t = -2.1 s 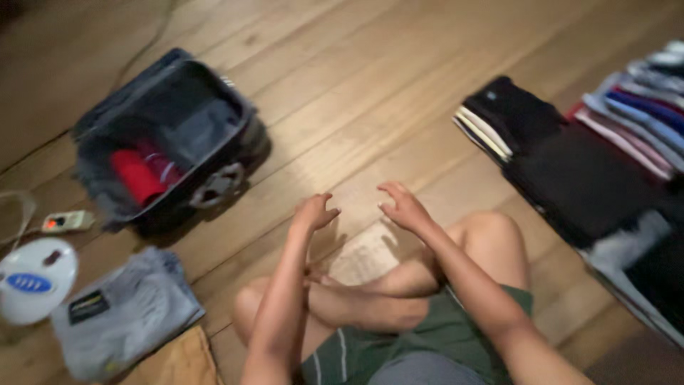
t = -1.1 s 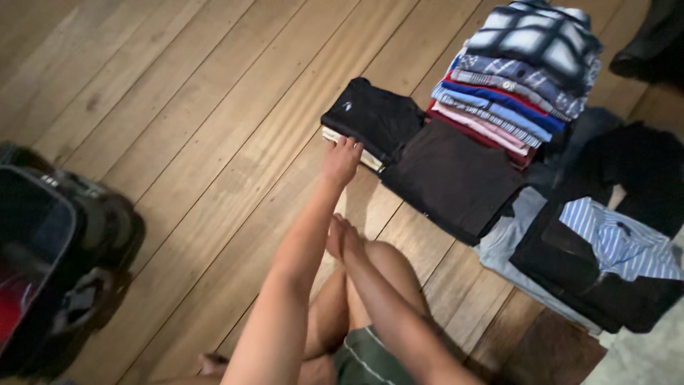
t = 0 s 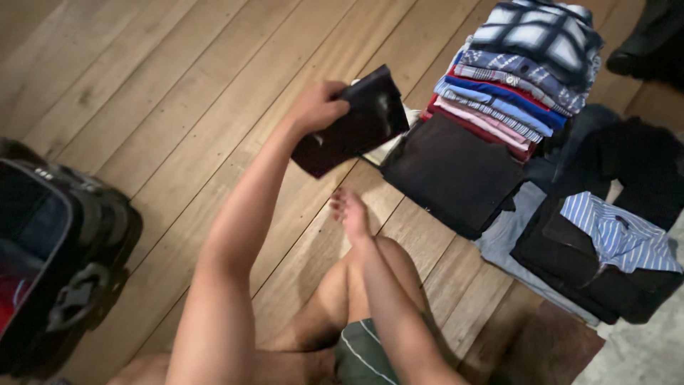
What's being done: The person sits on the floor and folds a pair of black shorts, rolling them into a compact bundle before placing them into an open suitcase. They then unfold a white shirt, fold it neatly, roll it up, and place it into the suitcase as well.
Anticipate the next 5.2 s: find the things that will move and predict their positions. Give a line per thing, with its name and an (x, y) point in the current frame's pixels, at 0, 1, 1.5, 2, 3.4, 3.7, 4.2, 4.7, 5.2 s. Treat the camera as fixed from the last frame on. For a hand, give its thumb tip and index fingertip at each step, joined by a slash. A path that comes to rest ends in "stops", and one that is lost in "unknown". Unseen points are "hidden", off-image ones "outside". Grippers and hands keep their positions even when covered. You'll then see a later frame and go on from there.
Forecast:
black garment with white markings: (353, 123) (267, 249) (249, 252) (257, 218) (257, 197) (260, 195) (256, 203) (264, 211) (266, 215)
left hand: (343, 107)/(350, 95) (277, 255)/(258, 232) (212, 244)/(215, 229) (220, 254)/(223, 236) (264, 236)/(265, 236) (233, 223)/(237, 220) (272, 242)/(264, 231) (248, 252)/(254, 249) (265, 272)/(267, 267)
right hand: (351, 192)/(340, 190) (288, 225)/(293, 227) (294, 222)/(293, 219) (296, 183)/(291, 170) (271, 179)/(266, 166) (268, 242)/(256, 237) (273, 284)/(267, 277) (277, 286)/(273, 283) (284, 287)/(278, 284)

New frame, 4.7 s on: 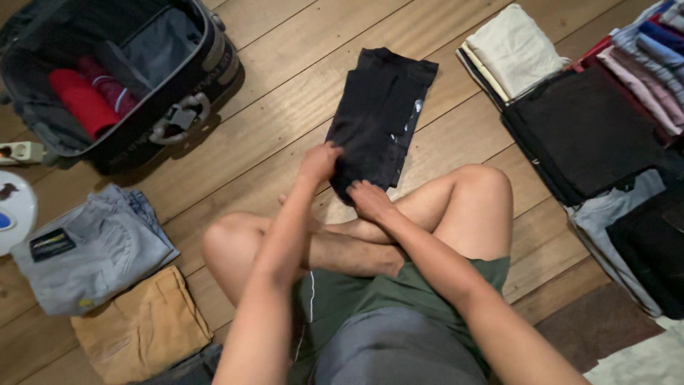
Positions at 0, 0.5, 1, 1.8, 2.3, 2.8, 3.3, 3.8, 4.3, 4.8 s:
black garment with white markings: (379, 121) (379, 124) (377, 120) (380, 113) (361, 63) (348, 52) (343, 38) (356, 47) (356, 57) (361, 67)
left hand: (332, 158)/(338, 157) (343, 183)/(345, 179) (336, 206)/(336, 190) (369, 183)/(367, 163) (361, 163)/(364, 149) (359, 164)/(356, 160) (359, 160)/(359, 146) (351, 153)/(349, 144) (326, 170)/(325, 163) (331, 173)/(331, 168)
right hand: (357, 200)/(353, 196) (362, 203)/(355, 199) (361, 204)/(354, 198) (369, 108)/(379, 85) (353, 48)/(360, 24) (343, 4)/outside (361, 2)/outside (364, 148)/(357, 135) (365, 174)/(360, 163) (367, 187)/(364, 171)

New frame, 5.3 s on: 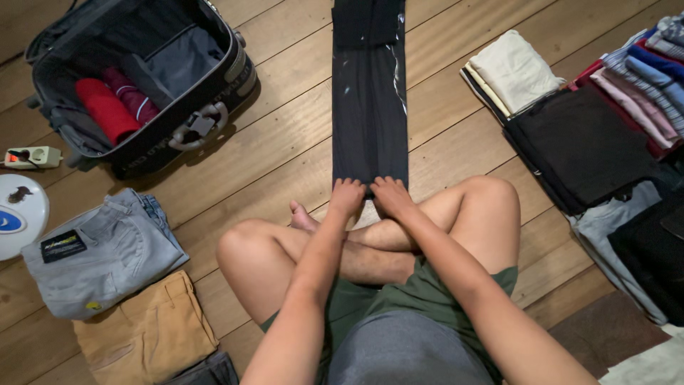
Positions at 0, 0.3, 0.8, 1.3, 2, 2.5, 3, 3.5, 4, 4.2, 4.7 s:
left hand: (359, 193)/(360, 191) (362, 193)/(363, 191) (365, 192)/(364, 191) (370, 193)/(369, 190) (368, 191)/(368, 188) (362, 186)/(365, 182) (340, 174)/(342, 167) (358, 177)/(360, 177) (359, 177)/(363, 171) (364, 182)/(362, 176) (360, 175)/(361, 171)
right hand: (377, 198)/(373, 190) (378, 196)/(375, 189) (375, 192)/(377, 190) (377, 186)/(376, 184) (378, 185)/(373, 181) (375, 185)/(376, 183) (378, 180)/(375, 180) (375, 175)/(374, 172) (375, 178)/(375, 177) (376, 179)/(376, 177) (376, 178)/(374, 172)

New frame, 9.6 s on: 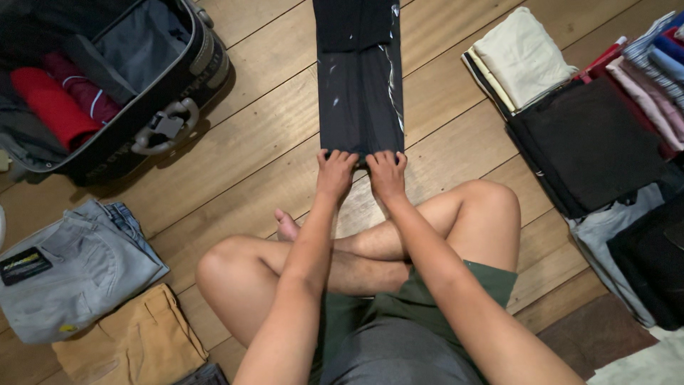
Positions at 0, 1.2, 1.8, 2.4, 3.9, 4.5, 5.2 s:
black garment with white markings: (360, 76) (360, 89) (360, 87) (359, 84) (365, 101) (360, 102) (359, 102)
left hand: (354, 165)/(357, 158) (348, 178)/(352, 175) (357, 185)/(356, 177) (353, 173)/(356, 164) (359, 188)/(356, 180) (359, 188)/(356, 184) (357, 183)/(358, 177)
right hand: (372, 166)/(367, 159) (372, 180)/(370, 177) (373, 175)/(370, 170) (369, 174)/(369, 168) (373, 183)/(371, 179) (372, 186)/(371, 183) (374, 182)/(367, 174)

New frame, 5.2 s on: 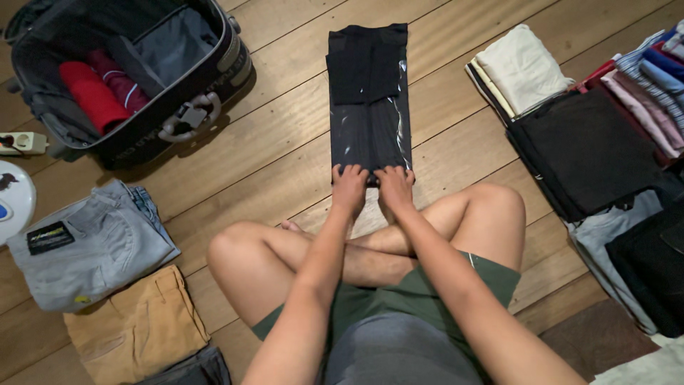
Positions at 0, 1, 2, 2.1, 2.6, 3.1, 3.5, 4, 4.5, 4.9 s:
left hand: (365, 182)/(366, 176) (370, 173)/(369, 162) (369, 185)/(366, 174) (369, 184)/(366, 172) (368, 176)/(365, 168) (366, 167)/(364, 165) (369, 173)/(371, 162) (370, 180)/(369, 166) (369, 178)/(370, 167) (368, 171)/(369, 164)

